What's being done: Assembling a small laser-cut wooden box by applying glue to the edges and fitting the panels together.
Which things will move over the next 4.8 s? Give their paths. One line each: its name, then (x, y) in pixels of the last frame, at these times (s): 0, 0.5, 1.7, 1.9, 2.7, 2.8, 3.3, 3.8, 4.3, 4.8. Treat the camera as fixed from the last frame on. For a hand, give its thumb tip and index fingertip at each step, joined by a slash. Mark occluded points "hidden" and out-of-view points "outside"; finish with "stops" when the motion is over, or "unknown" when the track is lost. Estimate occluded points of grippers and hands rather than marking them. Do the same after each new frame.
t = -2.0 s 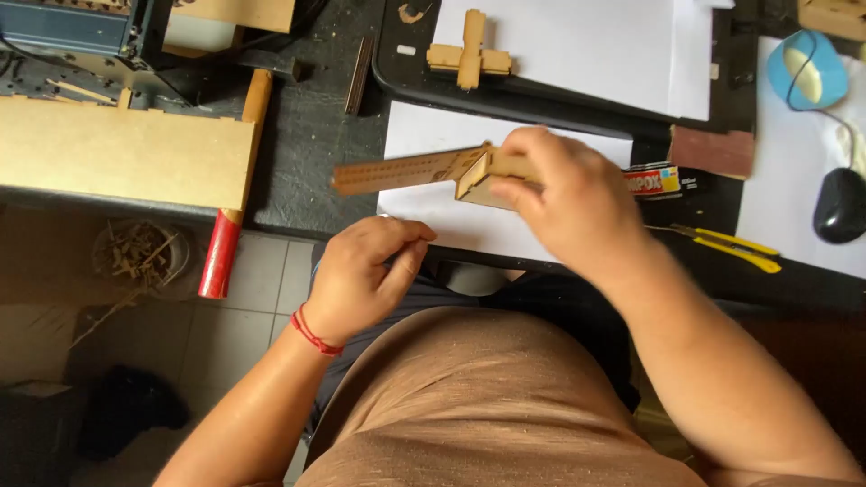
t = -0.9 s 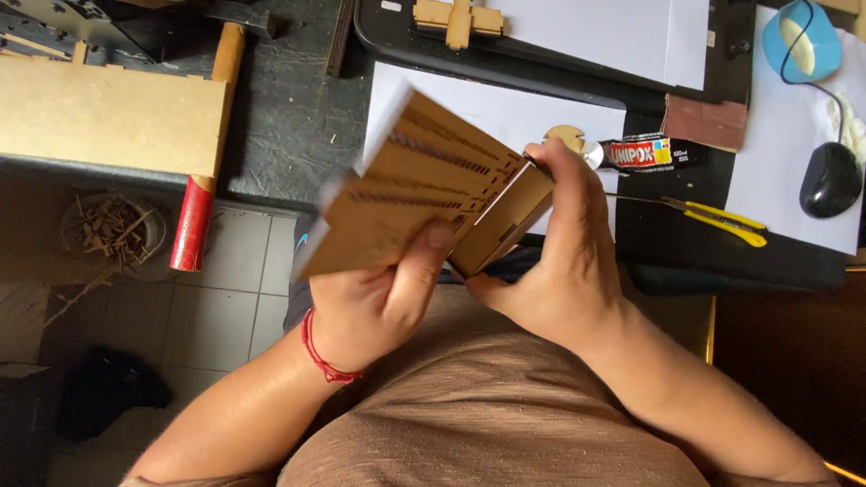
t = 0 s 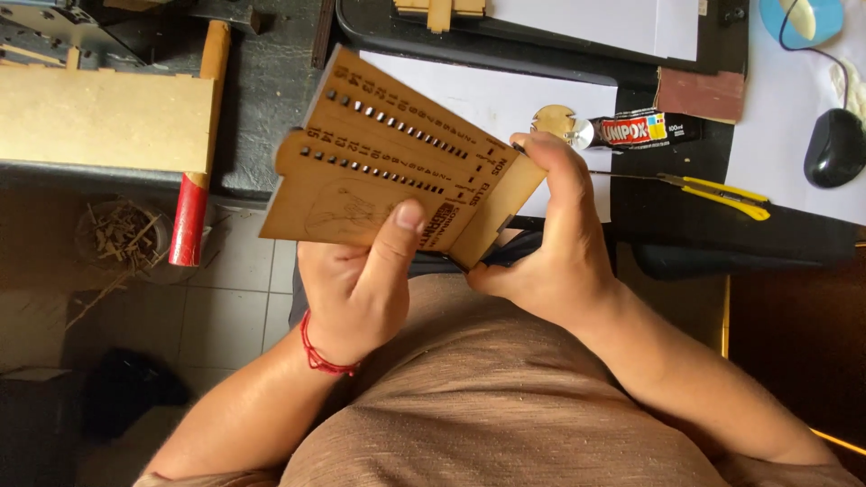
laser-cut wooden box with engraved hinged lid: (433, 183) (438, 182) (427, 202) (418, 197) (508, 234) (506, 245) (624, 274) (610, 303) (477, 256) (511, 281)
left hand: (406, 207)/(412, 248) (460, 228)/(468, 217) (477, 235)/(469, 198) (467, 230)/(466, 194) (469, 245)/(483, 238) (471, 308)/(484, 252) (412, 239)/(455, 224) (392, 258)/(422, 237) (327, 216)/(337, 192) (439, 201)/(459, 158)
right hand: (475, 254)/(534, 145) (465, 232)/(540, 149) (465, 230)/(536, 155) (462, 231)/(520, 169) (495, 335)/(670, 204) (671, 293)/(703, 137) (753, 310)/(640, 154) (748, 298)/(592, 161) (761, 310)/(556, 214) (607, 255)/(451, 244)

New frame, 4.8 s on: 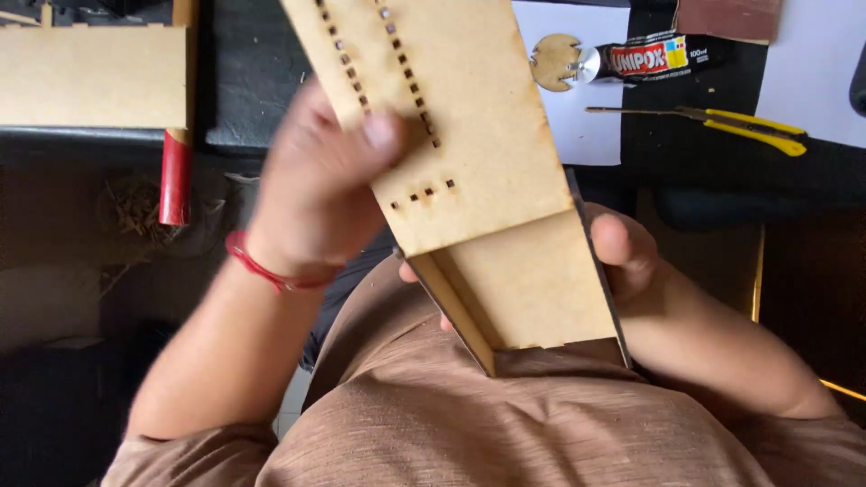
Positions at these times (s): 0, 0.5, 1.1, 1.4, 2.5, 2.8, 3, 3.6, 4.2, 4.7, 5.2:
laser-cut wooden box with engraved hinged lid: (494, 223) (486, 198) (478, 208) (475, 207) (468, 220) (468, 217) (463, 213) (465, 215) (462, 233) (468, 222) (453, 205)
left hand: (402, 130)/(426, 80) (474, 173)/(465, 157) (465, 198)/(467, 183) (460, 179)/(460, 148) (438, 188)/(452, 143) (439, 184)/(452, 130) (434, 172)/(443, 128) (465, 229)/(441, 190) (451, 230)/(446, 223) (457, 202)/(438, 182) (440, 207)/(443, 213)
right hand: (602, 188)/(436, 191) (568, 175)/(428, 209) (564, 178)/(431, 208) (563, 186)/(434, 217) (555, 209)/(427, 203) (554, 198)/(428, 197) (550, 192)/(423, 212) (552, 205)/(430, 204) (534, 197)/(434, 203) (539, 196)/(429, 206) (534, 188)/(426, 198)

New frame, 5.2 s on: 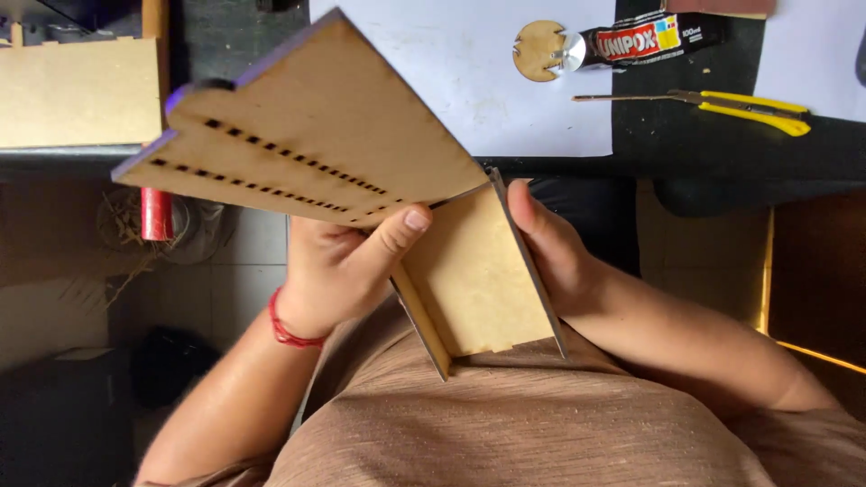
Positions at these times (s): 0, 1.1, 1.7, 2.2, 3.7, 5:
laser-cut wooden box with engraved hinged lid: (433, 210) (402, 231) (402, 242) (414, 230) (488, 294) (485, 283)
yellow utility knife: (747, 110) (737, 182) (545, 223) (699, 97) (670, 114) (670, 114)
left hand: (418, 213)/(424, 218) (376, 232)/(412, 215) (373, 235)/(415, 213) (414, 240)/(415, 220) (486, 255)/(507, 225) (468, 259)/(492, 218)
right hand: (514, 189)/(406, 202) (654, 165)/(638, 200) (580, 208)/(480, 209) (669, 95)/(650, 83) (552, 250)/(508, 227) (613, 234)/(585, 175)

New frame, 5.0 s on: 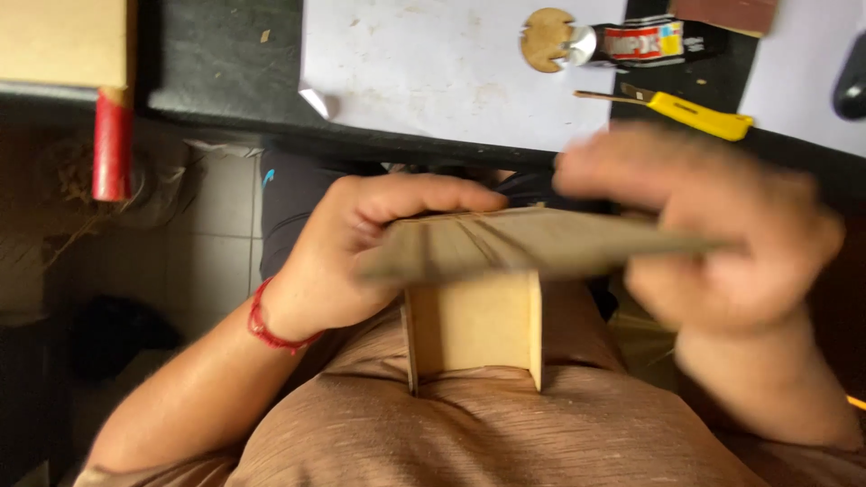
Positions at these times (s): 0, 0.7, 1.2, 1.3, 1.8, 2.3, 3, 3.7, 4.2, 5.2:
laser-cut wooden box with engraved hinged lid: (480, 271) (505, 281) (532, 322) (533, 321) (552, 331) (566, 347) (571, 324) (568, 336) (578, 340) (519, 276)
yellow utility knife: (694, 114) (645, 190) (614, 237) (614, 236) (612, 247) hidden hidden hidden hidden hidden
left hand: (466, 244)/(493, 204) (465, 254)/(484, 201) (462, 264)/(489, 212) (465, 263)/(486, 214) (470, 277)/(491, 226) (464, 271)/(506, 222) (459, 252)/(504, 227) (474, 261)/(509, 221) (480, 264)/(523, 229) (426, 232)/(507, 206)
right hand: (613, 231)/(592, 169) (675, 238)/(697, 232) (659, 297)/(629, 210) (648, 335)/(626, 207) (623, 284)/(665, 237) (607, 436)/(598, 239) (593, 434)/(603, 208) (662, 333)/(601, 194) (653, 312)/(599, 199) (716, 216)/(671, 277)

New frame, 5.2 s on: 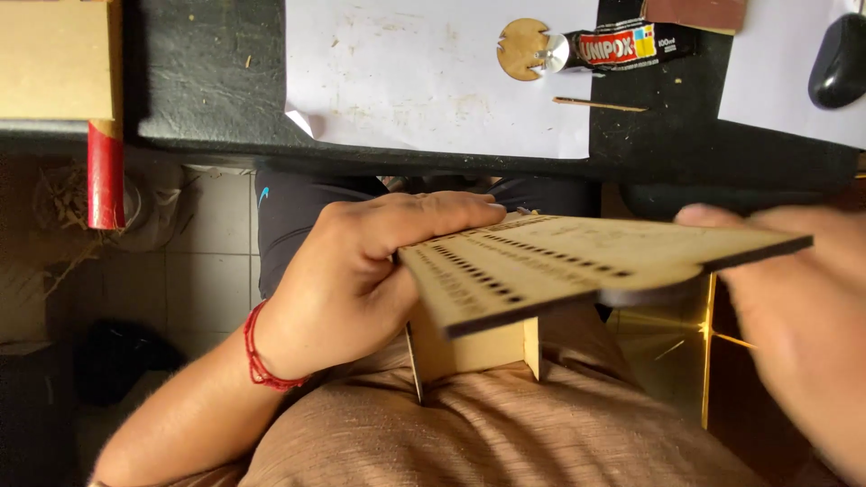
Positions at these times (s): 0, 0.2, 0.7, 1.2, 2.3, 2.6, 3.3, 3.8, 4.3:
laser-cut wooden box with engraved hinged lid: (507, 284) (496, 282) (491, 341) (496, 288) (501, 257) (495, 249) (490, 229) (485, 237) (454, 262)
yellow utility knife: hidden (694, 132) (681, 117) (691, 129) stops
left hand: (415, 245)/(491, 217) (463, 255)/(491, 213) (463, 261)/(492, 221) (434, 313)/(510, 222) (448, 292)/(472, 208) (452, 290)/(477, 262) (448, 298)/(454, 309) (355, 267)/(336, 237) (441, 311)/(456, 319)
right hand: (698, 214)/(661, 275) (710, 147)/(686, 112) (696, 133)/(681, 94) (586, 258)/(571, 193) (521, 278)/(503, 217) (521, 266)/(523, 216) (538, 238)/(534, 223) (547, 237)/(537, 221) (502, 293)/(495, 243)

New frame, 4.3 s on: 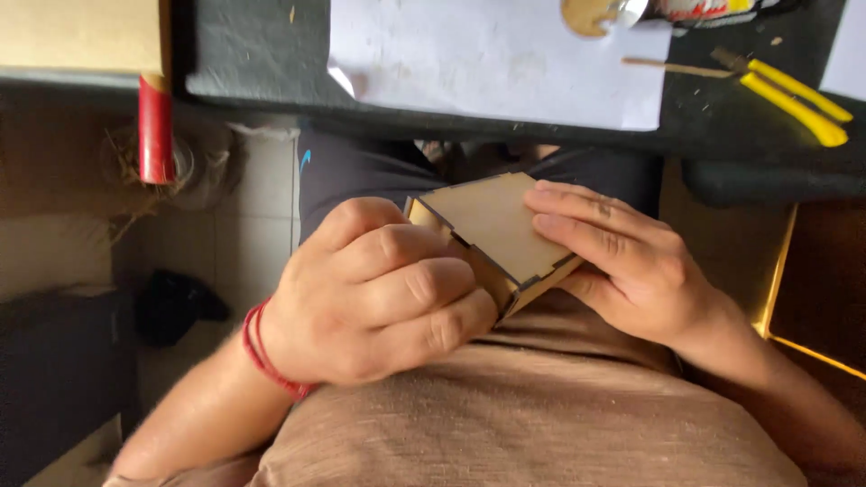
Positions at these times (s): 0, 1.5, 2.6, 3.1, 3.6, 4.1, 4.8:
laser-cut wooden box with engraved hinged lid: (494, 237) (491, 161) (510, 228) (507, 241) (510, 246) (512, 227) (496, 99)
left hand: (476, 289)/(491, 299) (484, 211)/(501, 142) (496, 207)/(450, 76) (497, 211)/(492, 190) (510, 233)/(492, 214) (500, 221)/(486, 127) (465, 61)/outside
right hand: (544, 275)/(541, 219) (500, 281)/(483, 246) (568, 250)/(637, 131) (555, 215)/(546, 184) (553, 243)/(544, 215) (566, 201)/(543, 172) (580, 123)/(510, 127)

